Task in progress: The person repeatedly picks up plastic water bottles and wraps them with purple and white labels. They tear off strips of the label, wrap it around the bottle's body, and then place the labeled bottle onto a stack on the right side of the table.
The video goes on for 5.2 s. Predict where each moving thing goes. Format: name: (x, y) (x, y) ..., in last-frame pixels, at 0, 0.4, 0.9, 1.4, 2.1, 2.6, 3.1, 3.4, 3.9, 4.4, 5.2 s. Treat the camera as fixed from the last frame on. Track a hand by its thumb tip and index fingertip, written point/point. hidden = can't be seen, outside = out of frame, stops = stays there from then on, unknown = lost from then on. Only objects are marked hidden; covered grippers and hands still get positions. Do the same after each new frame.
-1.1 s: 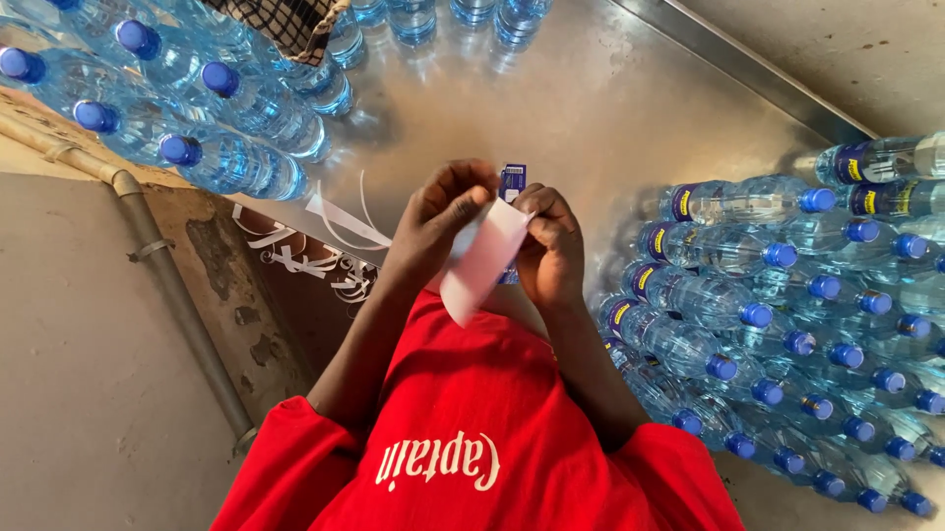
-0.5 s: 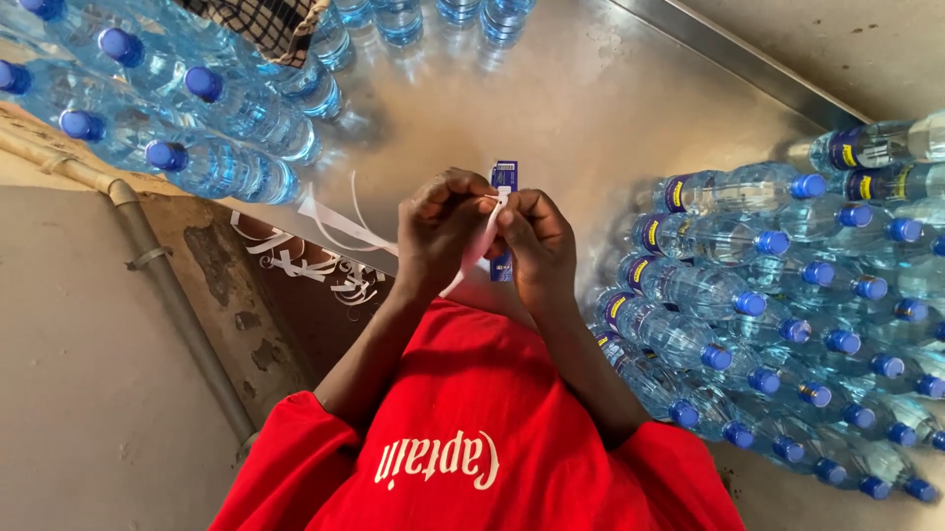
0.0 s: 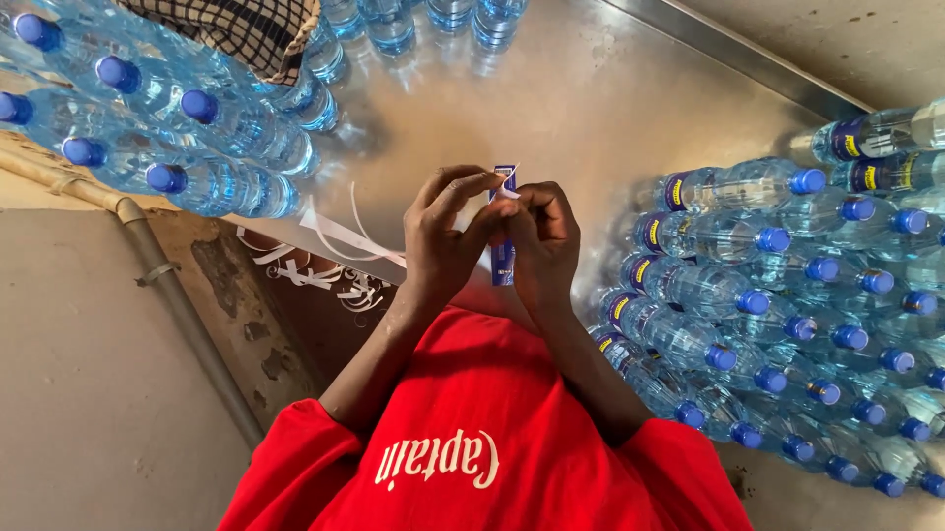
purple bottle label: (503, 199) (506, 198) (490, 208) (498, 226) (556, 148) (334, 155) (671, 98) (554, 194) (453, 168) (443, 204) (443, 206)
clear water bottle with blue cap: (498, 19) (498, 19) (498, 19) (498, 19) (498, 19) (498, 19) (498, 19) outside (460, 140) stops
white label backing strip: (479, 234) (481, 224) (482, 212) (380, 195) (226, 170) (177, 384) hidden hidden hidden hidden hidden
left hand: (505, 200)/(497, 176) (497, 193)/(497, 191) (413, 231)/(410, 221) (486, 220)/(490, 216) (163, 233)/(177, 240) (381, 237)/(352, 224) (527, 39)/outside (520, 20)/outside (454, 188)/(442, 174) (433, 200)/(426, 193) (438, 193)/(432, 192)
right hand: (507, 198)/(507, 205) (504, 199)/(506, 206) (531, 204)/(533, 204) (496, 231)/(494, 205) (642, 154)/(635, 150) (417, 247)/(413, 210) (679, 207)/(688, 201) (648, 207)/(658, 195) (520, 175)/(525, 172) (498, 202)/(501, 202) (493, 206)/(496, 209)

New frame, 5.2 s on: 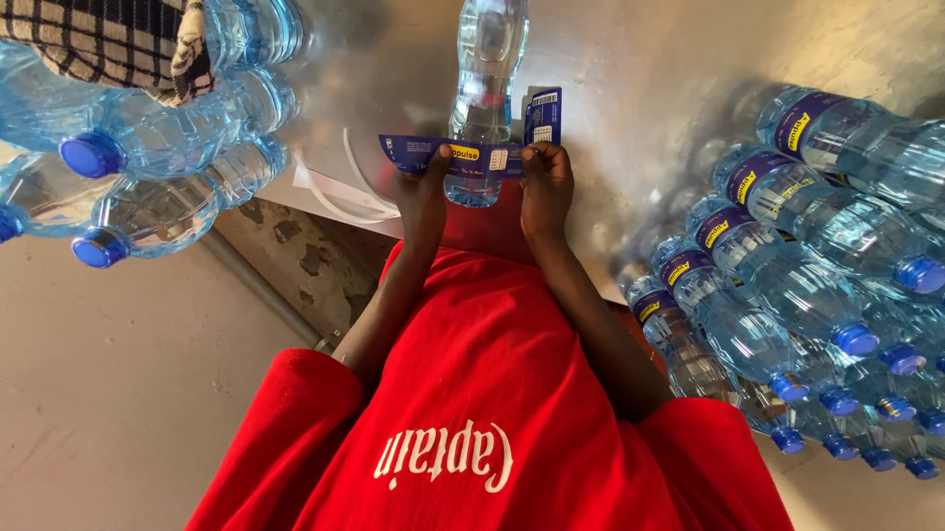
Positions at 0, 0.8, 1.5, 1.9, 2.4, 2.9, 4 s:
purple bottle label: (461, 156) (444, 141) (471, 149) (523, 179) (536, 293) outside outside
clear water bottle with blue cap: (484, 89) (444, 80) (496, 89) (629, 117) (653, 309) outside outside
left hand: (452, 149)/(445, 142) (447, 168)/(436, 152) (439, 113)/(432, 105) (544, 212)/(517, 95) (526, 269)/(551, 180) (327, 76)/(396, 74) (526, 88)/(506, 62)
right hand: (526, 147)/(530, 147) (470, 109)/(470, 116) (497, 70)/(483, 59) (525, 127)/(592, 55) (771, 214)/(796, 191) outside outside

